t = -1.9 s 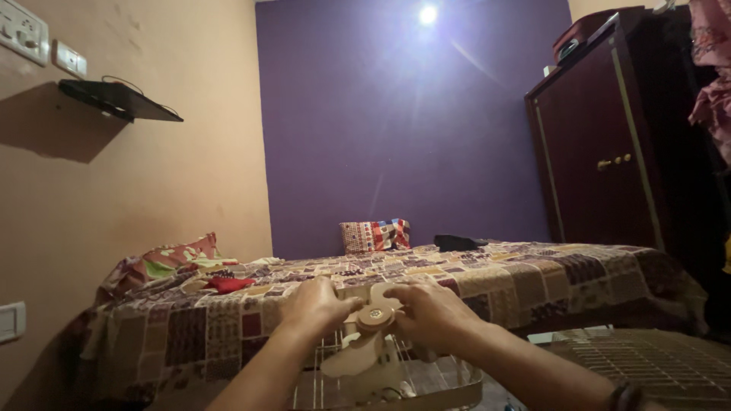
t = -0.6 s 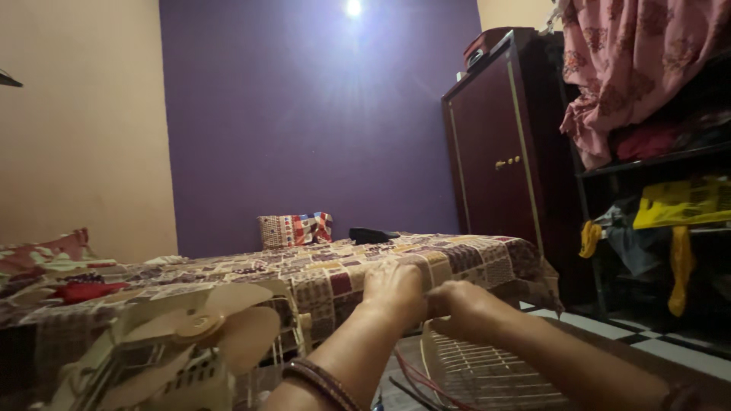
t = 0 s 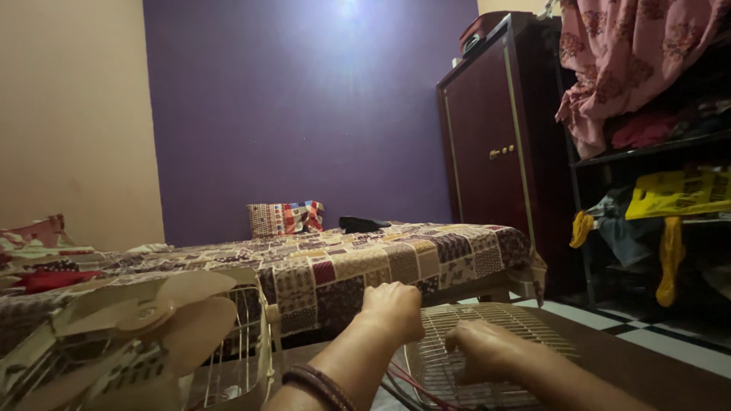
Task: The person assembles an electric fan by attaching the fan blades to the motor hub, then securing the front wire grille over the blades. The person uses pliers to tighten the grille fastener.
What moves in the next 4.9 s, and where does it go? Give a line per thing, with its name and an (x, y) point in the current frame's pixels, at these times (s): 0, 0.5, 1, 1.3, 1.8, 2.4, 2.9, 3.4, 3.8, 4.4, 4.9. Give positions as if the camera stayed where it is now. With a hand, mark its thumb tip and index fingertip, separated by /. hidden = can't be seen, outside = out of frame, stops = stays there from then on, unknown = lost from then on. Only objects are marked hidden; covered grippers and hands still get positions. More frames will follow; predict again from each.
front wire fan grille: (489, 348) (498, 350) (496, 283) (426, 252) (302, 210) (219, 226) (202, 276) (194, 275) (179, 287) (178, 294) (188, 302)
left hand: (410, 327)/(408, 316) (409, 339)/(401, 325) (420, 299)/(397, 297) (382, 224)/(374, 247) (273, 193)/(273, 216) (133, 209)/(129, 238) (139, 251)/(137, 281) (113, 260)/(112, 283) (103, 259)/(104, 282) (108, 283)/(117, 300) (123, 288)/(102, 304)
right hand: (465, 381)/(451, 352) (479, 395)/(462, 363) (474, 323)/(453, 293) (415, 298)/(404, 273) (285, 271)/(281, 227) (259, 172)/(288, 169) (302, 243)/(326, 275) (293, 246)/(298, 267) (271, 249)/(279, 268) (262, 263)/(269, 277) (272, 272)/(278, 278)

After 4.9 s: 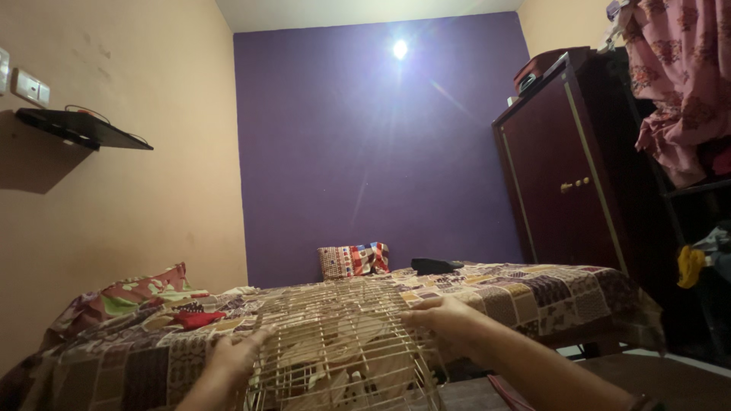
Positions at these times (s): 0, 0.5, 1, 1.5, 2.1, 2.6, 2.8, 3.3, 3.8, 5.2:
front wire fan grille: (339, 342) (343, 341) (348, 336) (335, 295) (321, 256) (345, 275) (342, 283) (345, 309) (347, 348) (348, 366)
left hand: (269, 329)/(248, 343) (277, 322)/(249, 338) (282, 316)/(245, 329) (254, 286)/(266, 308) (268, 270)/(284, 310) (246, 265)/(250, 311) (257, 266)/(250, 296) (258, 292)/(257, 306) (253, 342)/(264, 333) (260, 353)/(245, 376)
right hand: (403, 317)/(402, 323) (413, 321)/(412, 329) (415, 316)/(413, 323) (416, 259)/(416, 268) (365, 251)/(392, 276) (398, 256)/(414, 271) (400, 263)/(415, 272) (408, 279)/(417, 292) (412, 310)/(415, 327) (408, 325)/(415, 344)

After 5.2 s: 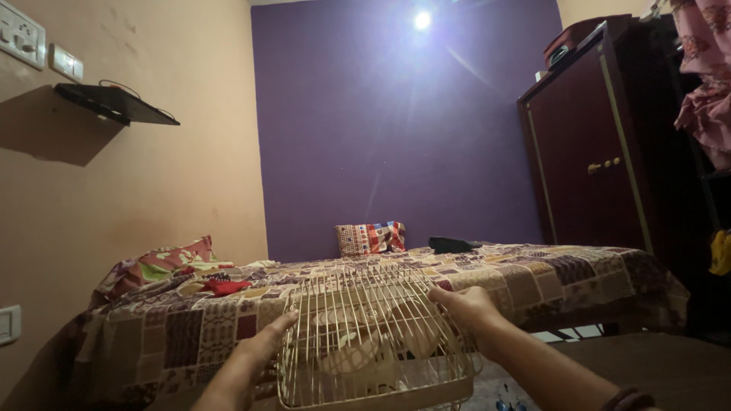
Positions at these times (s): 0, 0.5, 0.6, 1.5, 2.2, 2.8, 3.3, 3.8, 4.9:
right hand: (431, 296)/(437, 314) (433, 295)/(438, 316) (434, 297)/(438, 317) (445, 297)/(447, 310) (444, 298)/(441, 307) stops

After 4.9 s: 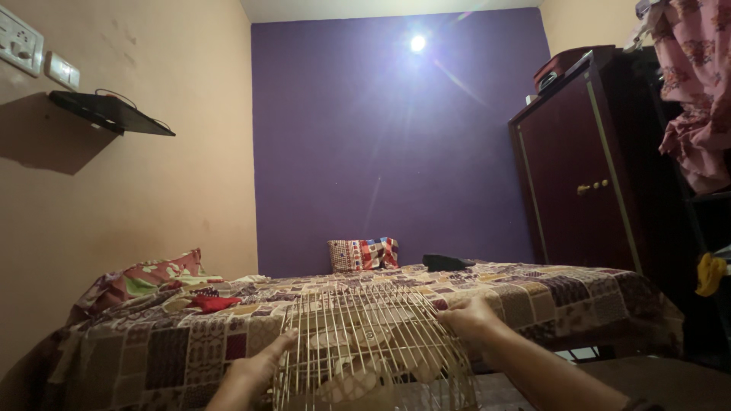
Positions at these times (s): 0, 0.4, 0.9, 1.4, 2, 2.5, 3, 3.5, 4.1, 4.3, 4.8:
cream electric fan body with blades: (372, 377) (372, 377) (372, 377) (372, 377) (372, 377) (367, 370) (361, 372) (339, 370) (331, 370) (333, 374) (324, 371)
front wire fan grille: (369, 349) (369, 349) (370, 347) (368, 347) (371, 347) (362, 343) (356, 345) (339, 344) (331, 342) (337, 342) (325, 339)
left hand: (291, 334)/(266, 363) (289, 334)/(261, 365) (279, 333)/(267, 348) (281, 334)/(269, 355) (285, 341)/(273, 373) (320, 331)/(256, 322) (309, 362)/(306, 344) (273, 349)/(249, 383) (262, 338)/(236, 364) (303, 324)/(267, 313) (394, 410)/(318, 334)
right hand: (440, 317)/(438, 323) (439, 316)/(439, 325) (437, 319)/(436, 326) (437, 317)/(435, 324) (434, 312)/(438, 328) (436, 322)/(433, 333) (437, 321)/(437, 348) (413, 338)/(427, 335) (431, 392)/(411, 348) (423, 390)/(405, 343) (409, 385)/(400, 340)

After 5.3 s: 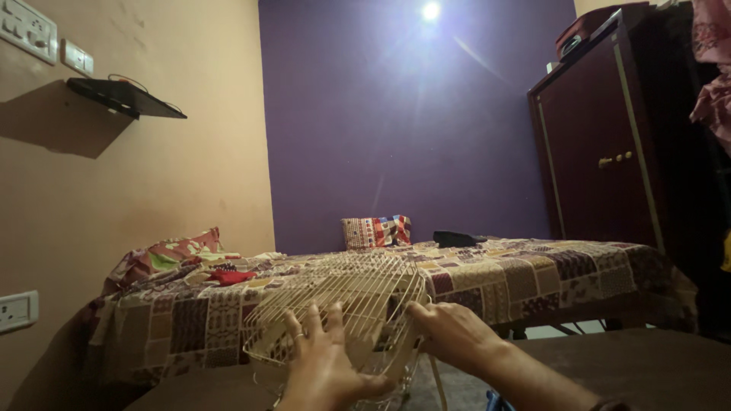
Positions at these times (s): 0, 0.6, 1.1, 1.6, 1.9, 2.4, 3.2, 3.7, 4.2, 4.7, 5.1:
cream electric fan body with blades: (343, 337) (361, 332) (368, 337) (366, 336) (365, 337) (364, 340) (364, 337) (364, 336) (367, 333) (374, 338) (374, 338)
front wire fan grille: (340, 307) (357, 299) (361, 300) (359, 293) (358, 295) (356, 296) (355, 293) (355, 293) (361, 289) (363, 301) (363, 301)
left hand: (397, 392)/(329, 303) (346, 395)/(323, 300) (338, 391)/(315, 310) (345, 368)/(334, 360) (344, 359)/(340, 343) (348, 354)/(348, 347) (346, 352)/(347, 352) (343, 353)/(346, 350) (360, 328)/(346, 335) (447, 392)/(443, 390) (453, 400)/(450, 397)
right hand: (418, 339)/(416, 318) (419, 342)/(411, 316) (413, 354)/(405, 317) (378, 342)/(375, 328) (368, 338)/(365, 322) (372, 339)/(375, 332) (356, 333)/(367, 331) (369, 333)/(365, 328) (392, 331)/(383, 329) outside outside

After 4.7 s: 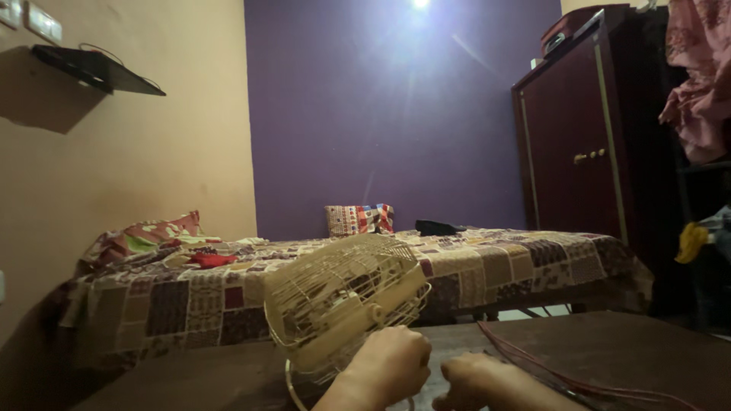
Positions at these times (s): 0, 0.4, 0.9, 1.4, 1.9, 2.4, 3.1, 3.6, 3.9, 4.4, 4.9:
cream electric fan body with blades: (348, 315) (348, 315) (348, 315) (348, 315) (348, 315) (349, 324) (347, 326) (348, 322) (345, 324) (344, 331) (344, 331)
front wire fan grille: (340, 279) (340, 279) (340, 279) (340, 279) (340, 279) (334, 287) (331, 288) (330, 284) (328, 286) (320, 283) (320, 283)
blue-handled pliers: hidden hidden (475, 342) (469, 305) (381, 288) (374, 285) (346, 272) (341, 281) (337, 288) (340, 289) (355, 294)
left hand: (421, 371)/(418, 370) (427, 379)/(424, 377) (465, 376)/(454, 297) (454, 337)/(446, 291) (406, 321)/(391, 309) (316, 353)/(309, 340) (326, 341)/(328, 331) (322, 334)/(331, 326) (324, 337)/(322, 332) (370, 318)/(361, 286) (373, 322)/(359, 304)
right hand: (450, 407)/(459, 395) (468, 397)/(484, 391) (471, 307)/(465, 326) (467, 291)/(442, 274) (353, 241)/(359, 242) (382, 211)/(373, 209) (356, 243)/(364, 193) (360, 265)/(361, 200) (354, 272)/(349, 223) (345, 250)/(335, 242) (375, 219)/(371, 275)

